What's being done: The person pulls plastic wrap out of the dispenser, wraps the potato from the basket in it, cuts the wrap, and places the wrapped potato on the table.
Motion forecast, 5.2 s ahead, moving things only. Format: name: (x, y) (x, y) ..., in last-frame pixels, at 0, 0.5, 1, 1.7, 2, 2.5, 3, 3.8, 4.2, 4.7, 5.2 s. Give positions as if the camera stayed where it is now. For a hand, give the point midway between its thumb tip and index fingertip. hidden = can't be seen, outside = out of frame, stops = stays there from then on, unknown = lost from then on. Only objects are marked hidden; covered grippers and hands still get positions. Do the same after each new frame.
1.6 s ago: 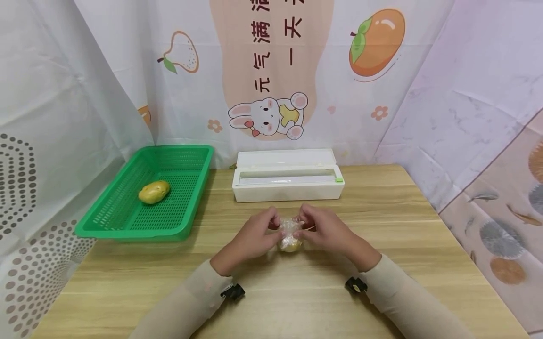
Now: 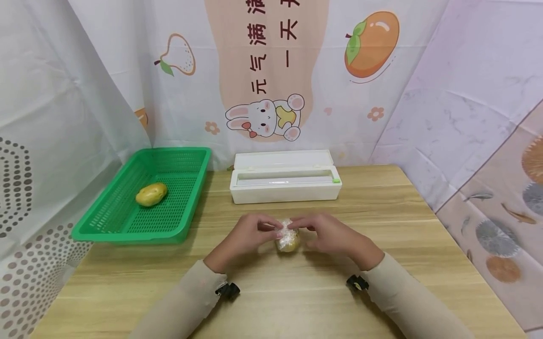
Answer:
plastic-wrapped potato: (288, 239) (289, 239) (289, 236) (290, 232) (289, 236) (290, 236) (297, 231) (340, 217) (358, 211) (372, 211) (372, 211)
left hand: (281, 234) (279, 240) (282, 241) (283, 231) (282, 241) (283, 243) (289, 234) (336, 219) (350, 208) (358, 203) (358, 203)
right hand: (294, 239) (294, 242) (291, 239) (293, 237) (292, 241) (293, 234) (300, 230) (347, 214) (366, 208) (381, 207) (379, 207)

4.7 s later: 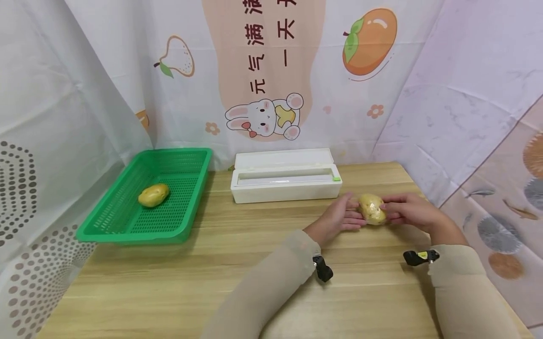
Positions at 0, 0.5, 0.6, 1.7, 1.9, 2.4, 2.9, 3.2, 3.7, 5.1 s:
left hand: (358, 201) (358, 201) (359, 201) (333, 211) (312, 207) (267, 199) (258, 200) (239, 184) (240, 183) (237, 167)
right hand: (382, 205) (380, 205) (380, 204) (376, 189) (365, 190) (336, 186) (335, 184) (327, 179) (321, 182) (325, 168)

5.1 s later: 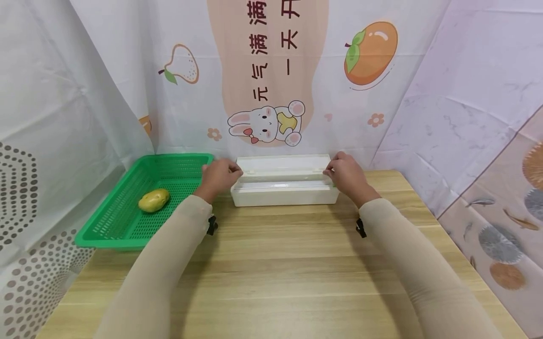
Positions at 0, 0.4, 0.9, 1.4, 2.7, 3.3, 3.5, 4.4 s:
clear plastic wrap sheet: (283, 179) (284, 177) (284, 174) (283, 171) (286, 163) (285, 159) (285, 158) (285, 152)
left hand: (239, 173) (237, 168) (235, 163) (233, 157) (231, 139) (228, 130) (227, 128) (222, 115)
right hand: (326, 174) (328, 169) (330, 164) (331, 159) (345, 142) (345, 129) (346, 127) (351, 113)

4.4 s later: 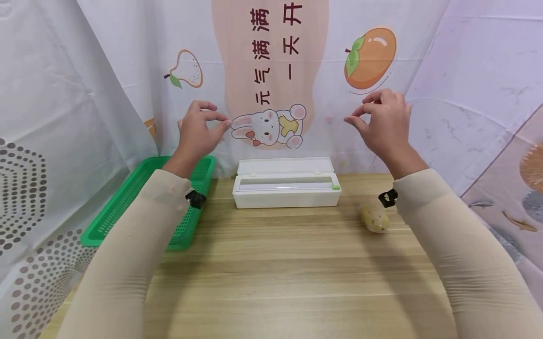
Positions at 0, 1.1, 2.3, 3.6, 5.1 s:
clear plastic wrap sheet: (287, 154) (288, 146) (291, 145) (292, 176) (292, 245)
left hand: (226, 118) (223, 99) (214, 93) (202, 165) (223, 299)
right hand: (351, 116) (357, 98) (376, 95) (396, 170) (366, 300)

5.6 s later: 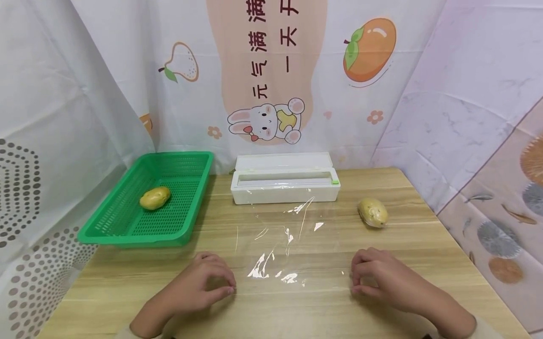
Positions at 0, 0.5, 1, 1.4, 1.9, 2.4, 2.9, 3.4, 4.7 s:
left hand: (230, 294) (234, 284) (238, 279) (239, 277) (238, 273) (237, 274) (232, 251) (201, 186) (164, 187)
right hand: (355, 295) (350, 291) (347, 252) (333, 243) (331, 233) stops

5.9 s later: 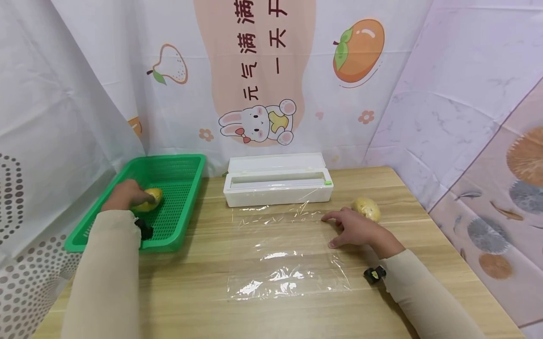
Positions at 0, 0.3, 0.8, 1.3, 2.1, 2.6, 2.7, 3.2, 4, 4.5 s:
yellow potato: (148, 200) (149, 186) (144, 157) (154, 154) (223, 187) (263, 223) (266, 227) (283, 251) (288, 254) (288, 253)
left hand: (142, 203) (143, 187) (138, 155) (147, 151) (223, 187) (263, 227) (267, 232) (284, 256) stops

